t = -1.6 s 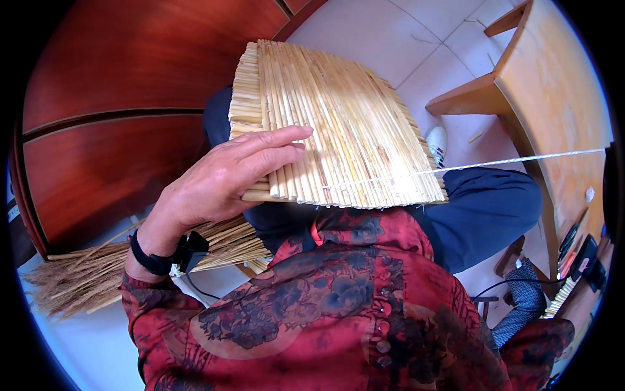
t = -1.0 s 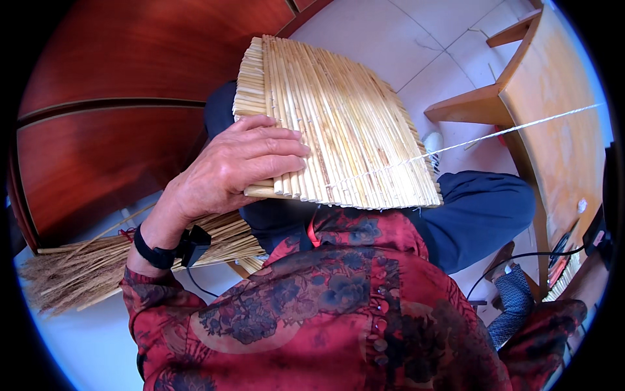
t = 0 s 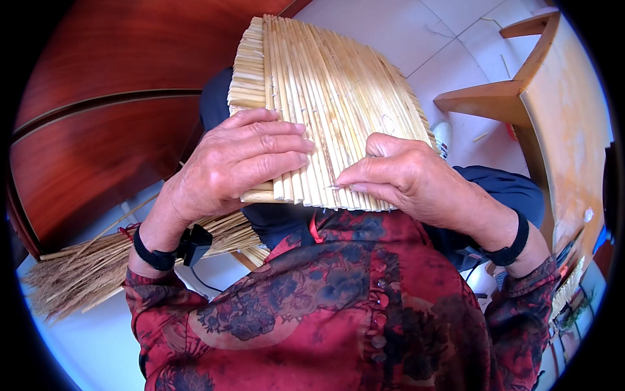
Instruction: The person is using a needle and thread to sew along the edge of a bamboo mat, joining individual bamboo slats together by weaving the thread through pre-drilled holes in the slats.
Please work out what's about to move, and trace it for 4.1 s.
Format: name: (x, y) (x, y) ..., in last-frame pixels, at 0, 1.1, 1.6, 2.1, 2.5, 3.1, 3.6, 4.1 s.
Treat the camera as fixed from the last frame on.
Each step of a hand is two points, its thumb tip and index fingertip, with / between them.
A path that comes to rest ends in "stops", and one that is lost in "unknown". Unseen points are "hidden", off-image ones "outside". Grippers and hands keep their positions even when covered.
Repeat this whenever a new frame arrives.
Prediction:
pale yellow bamboo slat mat: (327, 112) (323, 112) (306, 110) (298, 120) (270, 124) (260, 133) (237, 147) (224, 153)
needle with white thread: (334, 188) (334, 188) (351, 161) (381, 60) (351, 61) (325, 69) (293, 85) (269, 94)
left hand: (282, 179)/(299, 157) (281, 181)/(301, 159) (290, 157)/(303, 129) (288, 78)/(305, 43) (255, 96)/(267, 58) (240, 111)/(247, 75) (218, 130)/(221, 95) (206, 138)/(209, 100)
right hand: (355, 195)/(348, 186) (371, 188)/(363, 181) (389, 155)/(376, 152) (393, 67)/(366, 56) (370, 63)/(344, 64) (346, 71)/(307, 77) (316, 94)/(274, 101) (289, 105)/(255, 110)

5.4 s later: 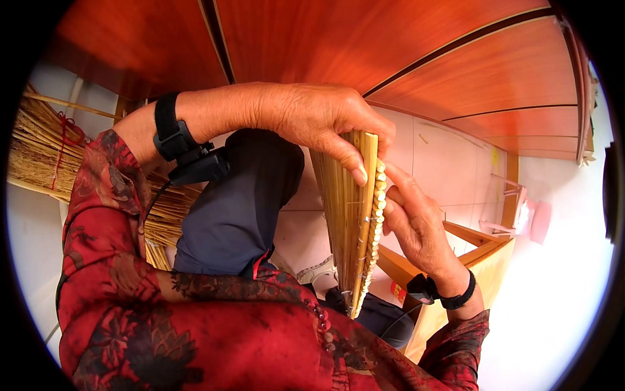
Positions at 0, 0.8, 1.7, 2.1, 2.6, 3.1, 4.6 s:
pale yellow bamboo slat mat: (353, 210) (362, 200) (348, 193) (355, 135) (356, 200) (341, 212) (418, 193)
needle with white thread: (384, 197) (420, 171) (465, 203) (416, 260) (360, 290) (321, 258) (390, 260)
left hand: (353, 186)/(370, 162) (412, 163)/(408, 147) (399, 152)/(385, 134) (379, 85)/(369, 70) (332, 217)/(342, 203) (306, 247)/(320, 239) (399, 142)/(411, 115)
right hand: (379, 209)/(376, 167) (426, 188)/(431, 177) (479, 205)/(471, 210) (454, 289)/(445, 293) (379, 344)/(383, 338) (308, 266)/(307, 261) (379, 318)/(368, 314)

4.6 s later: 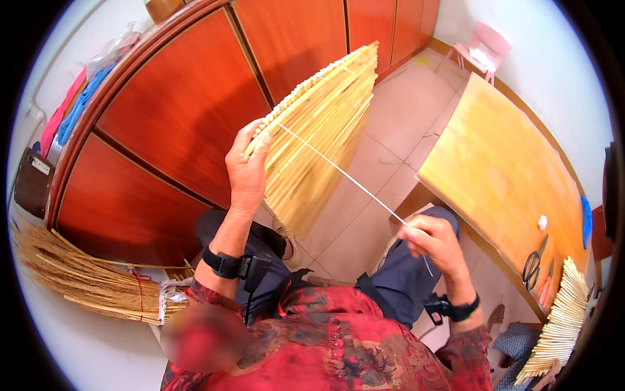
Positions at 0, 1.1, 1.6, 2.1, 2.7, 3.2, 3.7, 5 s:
pale yellow bamboo slat mat: (314, 142) (342, 185) (341, 184) (336, 182) (334, 183) (335, 182) (335, 180) (348, 187)
needle with white thread: (361, 188) (430, 204) (313, 193) (310, 193) (312, 193) (313, 193) (316, 195) (372, 213)
left hand: (269, 137)/(264, 124) (305, 200)/(300, 184) (295, 211)/(295, 201) (293, 211)/(294, 202) (296, 212)/(296, 200) (298, 213)/(298, 200) (304, 216)/(299, 203) (347, 245)/(337, 205)
right hand: (408, 229)/(402, 236) (532, 200)/(528, 189) (322, 203)/(318, 196) (323, 203)/(315, 195) (328, 198)/(318, 193) (330, 196)/(319, 193) (331, 192)/(324, 193) (381, 219)/(371, 213)

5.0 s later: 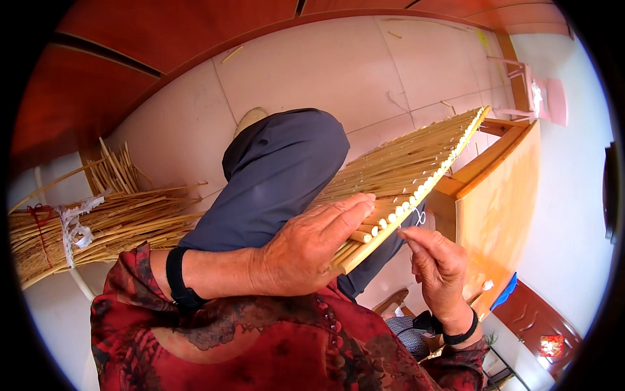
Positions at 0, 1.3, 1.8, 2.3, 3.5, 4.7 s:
pale yellow bamboo slat mat: (395, 176) (391, 198) (389, 193) (394, 177) (388, 166) (385, 177)
needle with white thread: (400, 229) (420, 272) (411, 271) (385, 252) (355, 218) (353, 229)
left hand: (345, 252)/(370, 202) (363, 272)/(390, 240) (358, 273)/(384, 242) (341, 256)/(364, 223) (323, 237)/(329, 201) (320, 240)/(334, 209)
right hand: (406, 246)/(401, 232) (415, 268)/(412, 266) (406, 269)/(404, 267) (378, 251)/(384, 244) (358, 228)/(357, 223) (356, 232)/(364, 231)

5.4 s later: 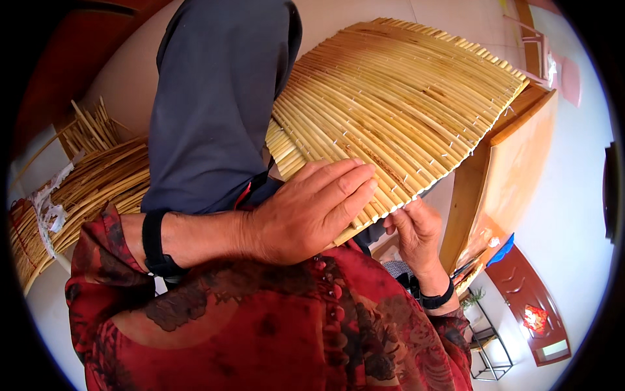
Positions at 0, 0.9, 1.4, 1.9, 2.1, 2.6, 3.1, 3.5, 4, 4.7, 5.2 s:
pale yellow bamboo slat mat: (386, 109) (388, 106) (398, 103) (407, 99) (402, 101) (439, 112) (469, 56) (261, 161) (259, 179) (265, 199) (307, 131)
needle with white thread: hidden (386, 202) (388, 189) (383, 178) (393, 178) (473, 92) (557, 93) (361, 201) (341, 223) (444, 146) (490, 115)
left hand: (344, 226)/(374, 182) (334, 208)/(366, 172) (320, 204)/(360, 167) (340, 178)/(368, 140) (353, 160)/(381, 121) (440, 129)/(461, 79) (507, 121)/(518, 67) (267, 237)/(320, 211) (272, 260)/(331, 238) (265, 241)/(340, 209) (360, 169)/(399, 118)
right hand: (385, 209)/(383, 201) (376, 198)/(374, 201) (387, 178)/(373, 172) (403, 147)/(374, 154) (417, 171)/(436, 148) (467, 114)/(494, 93) (489, 117)/(525, 108) (379, 226)/(370, 192) (355, 236)/(342, 223) (574, 159)/(570, 152) (508, 129)/(521, 101)

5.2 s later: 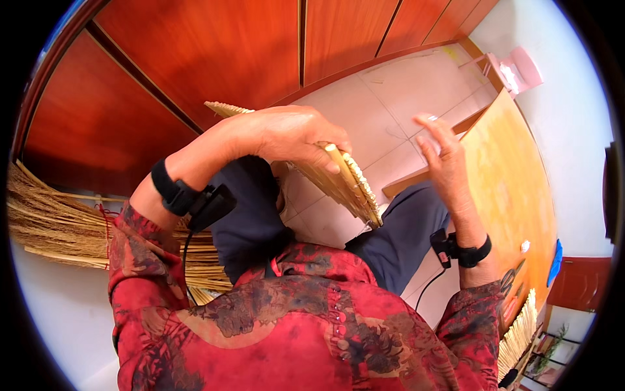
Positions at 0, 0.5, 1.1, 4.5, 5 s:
pale yellow bamboo slat mat: (312, 166) (312, 166) (295, 158) (282, 197) (282, 185)
needle with white thread: (405, 140) (361, 173) (370, 163) hidden (287, 234)
left hand: (331, 173)/(344, 156) (324, 189)/(341, 173) (294, 223)/(339, 206) (246, 242)/(257, 237) (248, 232)/(261, 226)
right hand: (421, 139)/(415, 120) (355, 183)/(349, 175) (383, 142)/(373, 162) unknown

